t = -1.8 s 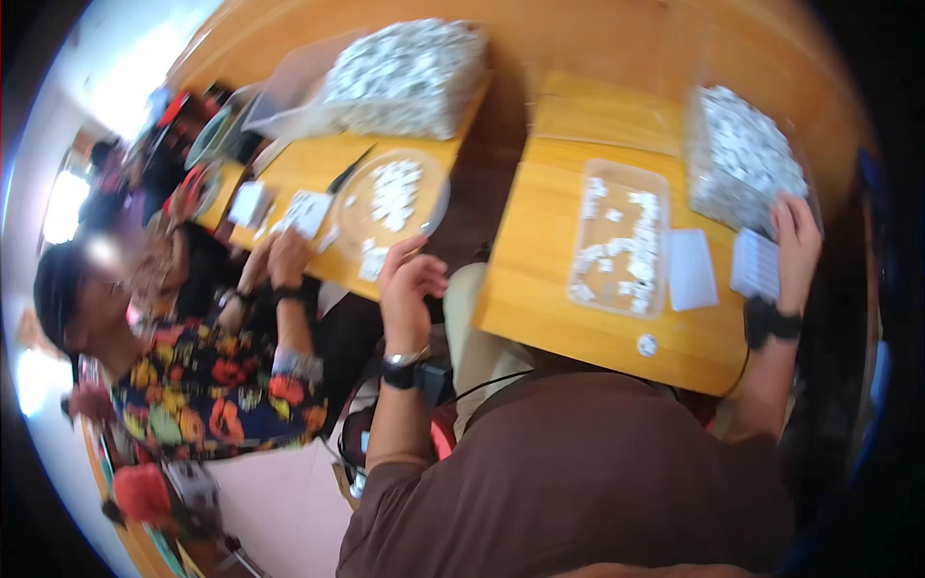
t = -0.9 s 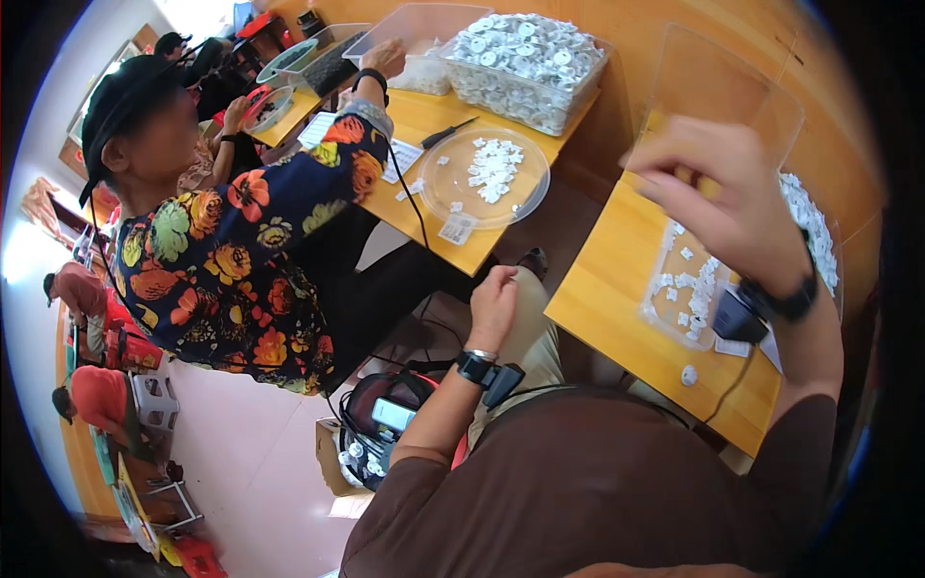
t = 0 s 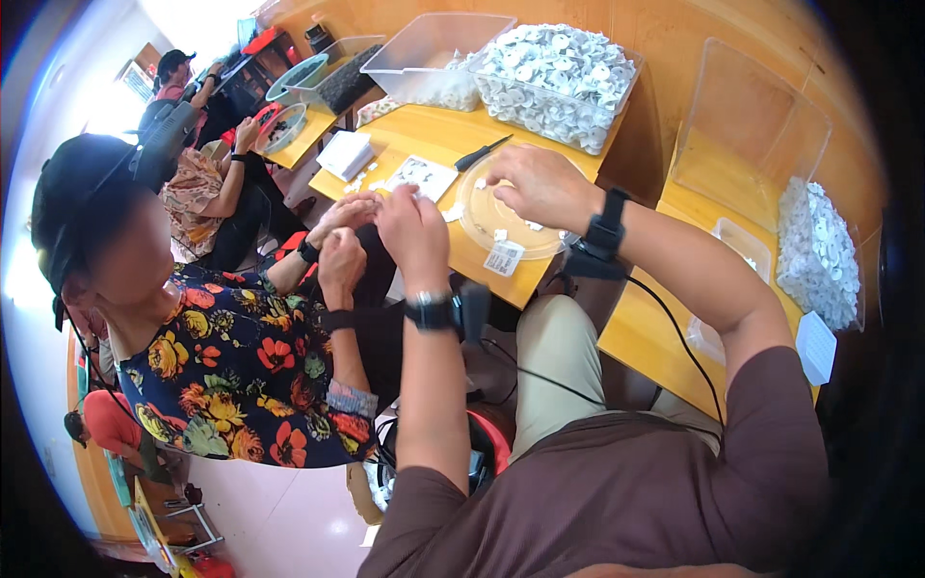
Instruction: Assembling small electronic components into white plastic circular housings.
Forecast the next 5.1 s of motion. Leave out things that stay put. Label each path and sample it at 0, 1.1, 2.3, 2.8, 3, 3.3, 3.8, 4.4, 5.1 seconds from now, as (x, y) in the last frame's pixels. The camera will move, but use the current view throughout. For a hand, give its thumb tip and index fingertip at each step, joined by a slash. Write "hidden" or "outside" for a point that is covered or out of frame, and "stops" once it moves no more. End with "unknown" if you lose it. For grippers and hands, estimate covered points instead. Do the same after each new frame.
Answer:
small white plastic cover clip: hidden hidden hidden hidden hidden hidden (745, 312) (537, 338) (536, 286)
left hand: (418, 196)/(415, 191) (402, 169)/(399, 166) (412, 173)/(402, 175) (389, 171)/(386, 171) (370, 137)/(375, 140) (424, 169)/(440, 175) (507, 309)/(520, 313) (593, 351)/(599, 343) (594, 390)/(601, 386)
right hand: (503, 187)/(497, 180) (800, 360)/(802, 345) (797, 361)/(795, 356) (797, 362)/(796, 356) (791, 357)/(792, 350) (763, 369)/(763, 363) (747, 337)/(749, 335) (558, 345)/(554, 342) (541, 294)/(542, 277)

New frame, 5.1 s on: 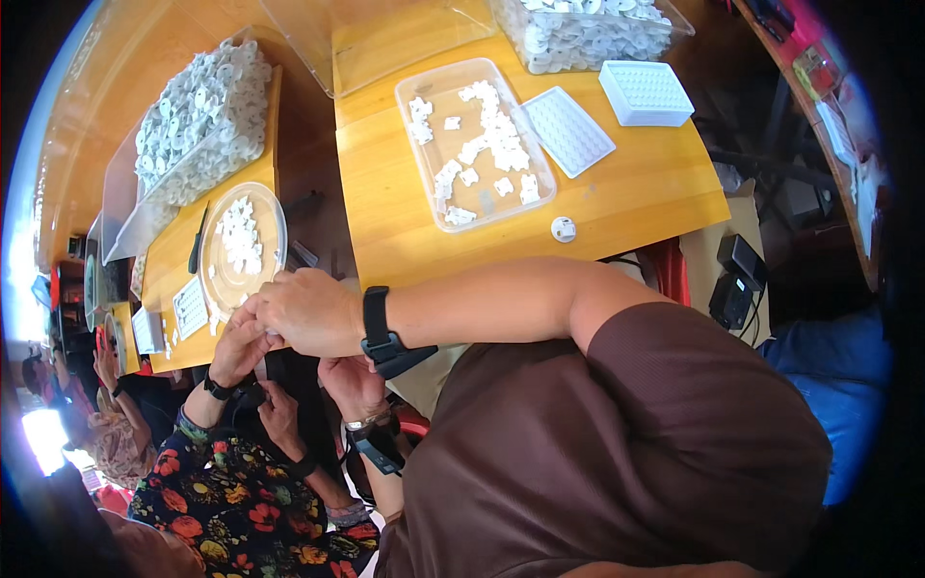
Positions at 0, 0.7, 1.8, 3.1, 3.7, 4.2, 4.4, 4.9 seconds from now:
round white plastic housing: (564, 230) (564, 228) (516, 217) (503, 228) (542, 215) (554, 214) (562, 217) (553, 211)
small silver button batteries: hidden (377, 312) (524, 260) (515, 259) hidden hidden hidden hidden
left hand: (411, 343)/(421, 330) (345, 303)/(363, 300) (490, 221)/(531, 206) (477, 229)/(510, 215) (430, 236)/(447, 210) (162, 313)/(160, 307) (183, 278)/(186, 284) (149, 266)/(150, 261)
right hand: (279, 332)/(268, 319) (580, 237)/(582, 219) (536, 233)/(516, 198) (540, 236)/(519, 195) (549, 238)/(543, 197) (565, 231)/(553, 196) (572, 235)/(562, 197) (558, 229)/(553, 189)

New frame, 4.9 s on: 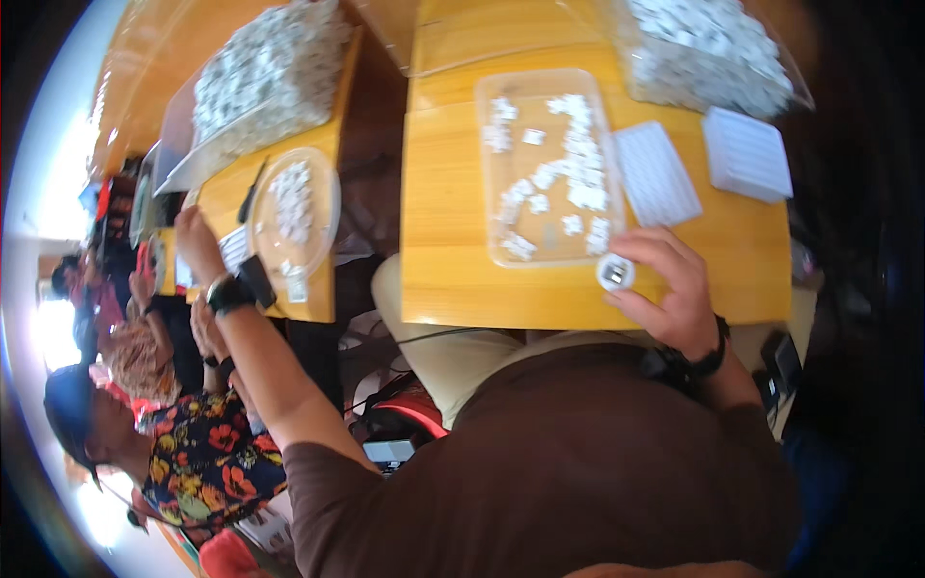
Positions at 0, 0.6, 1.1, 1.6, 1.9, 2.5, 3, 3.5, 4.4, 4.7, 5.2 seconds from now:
round white plastic housing: (616, 273) (604, 309) (509, 284) (516, 312) (523, 312) (547, 310) (554, 306) (560, 308) (526, 286) (542, 293) (565, 309)
small white plastic cover clip: hidden hidden hidden hidden (551, 230) (570, 272) (558, 297) hidden hidden hidden hidden
left hand: (194, 215)/(196, 210) (577, 295)/(604, 280) (480, 283)/(509, 266) (483, 311)/(520, 290) (492, 310)/(527, 293) (516, 304)/(548, 291) (535, 290)/(546, 289) (544, 282)/(553, 290) (503, 277)/(518, 272) (517, 285)/(542, 276) (551, 303)/(556, 295)
right hand: (615, 292)/(622, 251) (609, 330)/(607, 289) (589, 208)/(582, 192) (548, 197)/(545, 196) (563, 233)/(555, 226) (587, 274)/(578, 263) (570, 302)/(565, 293) (576, 291)/(572, 289) (612, 282)/(612, 279) (610, 278)/(618, 271) (572, 310)/(569, 294)

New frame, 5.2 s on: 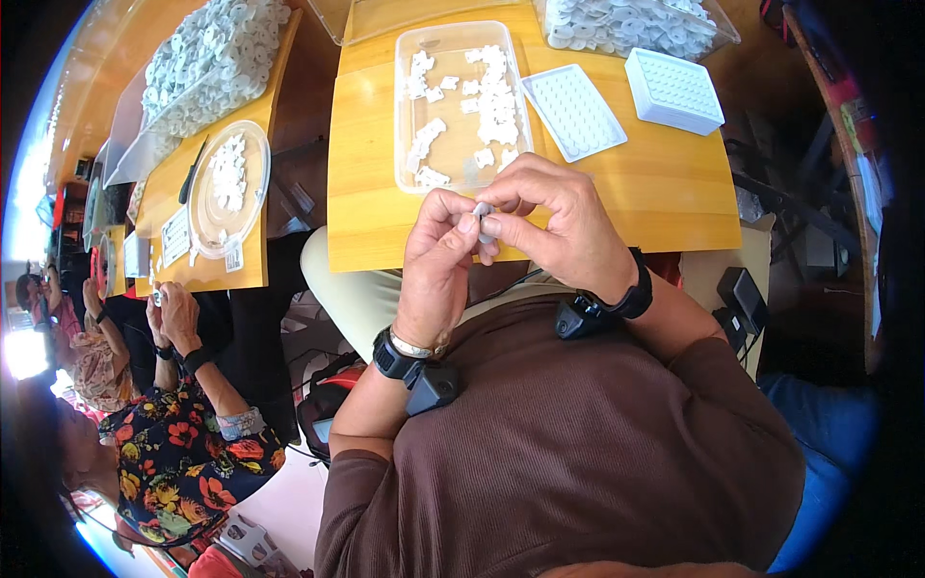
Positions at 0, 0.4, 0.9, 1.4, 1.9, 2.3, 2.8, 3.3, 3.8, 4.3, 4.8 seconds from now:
round white plastic housing: (484, 224) (487, 216) (496, 226) (495, 228) (501, 233) (491, 221) (478, 221) (482, 231) (480, 226) (486, 237) (455, 219)
left hand: (469, 218)/(475, 214) (470, 208)/(474, 204) (512, 246)/(496, 214) (515, 240)/(500, 213) (517, 242)/(507, 216) (481, 228)/(491, 203) (448, 232)/(474, 197) (480, 241)/(492, 209) (468, 234)/(477, 201) (499, 246)/(502, 217) (426, 217)/(453, 196)
right hand: (491, 225)/(487, 208) (495, 231)/(497, 200) (506, 238)/(517, 223) (522, 220)/(513, 206) (520, 218)/(513, 212) (514, 225)/(506, 200) (497, 238)/(495, 206) (509, 224)/(515, 219) (508, 225)/(503, 214) (514, 233)/(513, 222) (551, 193)/(551, 182)

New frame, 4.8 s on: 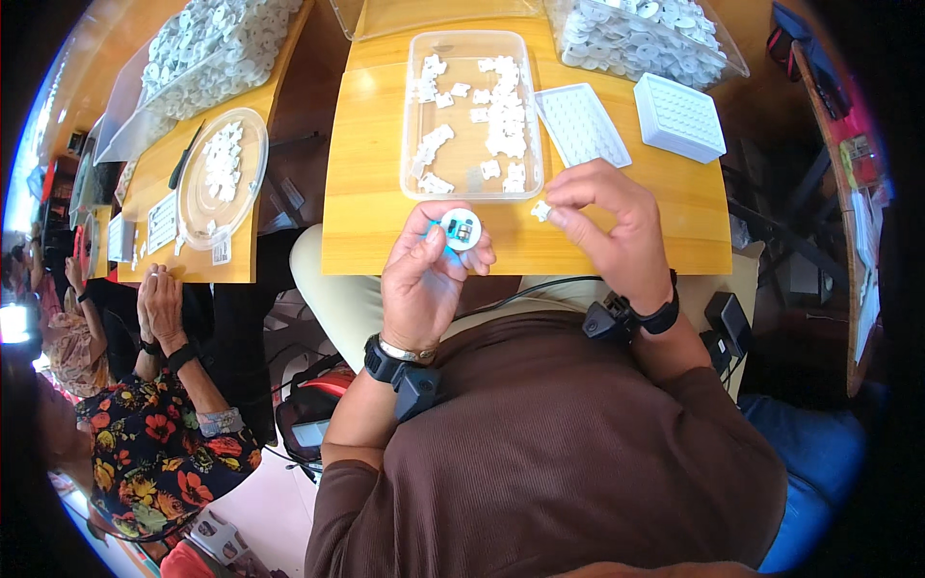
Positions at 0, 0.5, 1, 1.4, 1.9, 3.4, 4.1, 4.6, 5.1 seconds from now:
round white plastic housing: (460, 230) (464, 233) (442, 229) (452, 231) (483, 236) (495, 223) (490, 223) (497, 230) (498, 229)
small white plastic cover clip: (541, 211) (541, 211) (541, 211) (538, 211) (517, 227) (501, 222) (495, 222) (502, 229) (504, 227)
left hand: (432, 226)/(458, 206) (453, 233)/(468, 209) (418, 226)/(441, 204) (428, 230)/(452, 208) (465, 229)/(489, 212) (485, 235)/(495, 201) (480, 238)/(485, 193) (487, 248)/(492, 205) (493, 252)/(492, 199)
right hand: (559, 212)/(559, 201) (485, 260)/(478, 240) (570, 214)/(569, 202) (543, 222)/(549, 214) (528, 215)/(518, 218) (512, 218)/(516, 210) (501, 229)/(501, 212) (507, 224)/(503, 215) (513, 230)/(510, 218)

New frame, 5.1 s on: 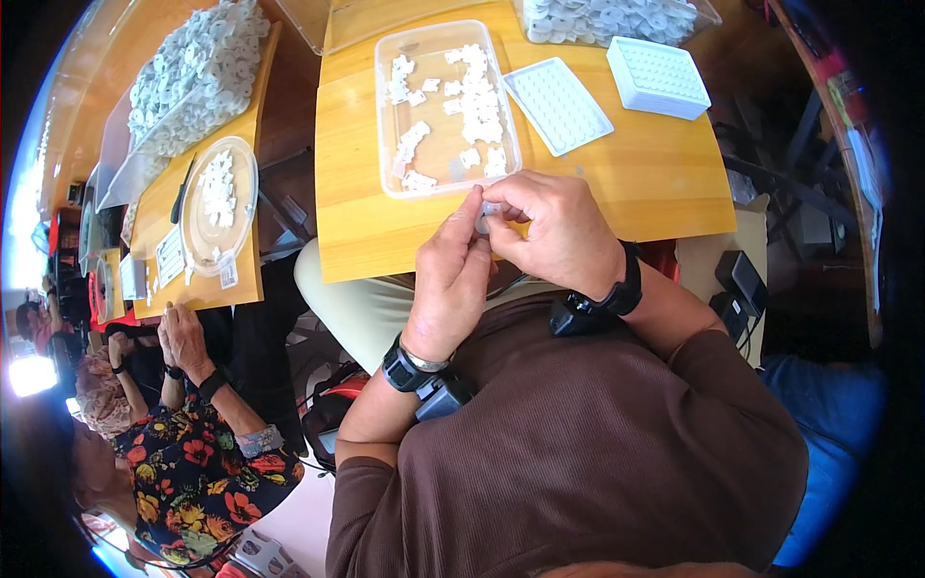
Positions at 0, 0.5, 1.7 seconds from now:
round white plastic housing: (484, 217) (478, 213) (423, 202)
small white plastic cover clip: (487, 214) (481, 212) (426, 201)
left hand: (483, 240)/(476, 188) (474, 243)/(469, 190) (413, 211)/(416, 186)
right hand: (497, 216)/(493, 204) (493, 215)/(493, 198) (502, 205)/(500, 186)

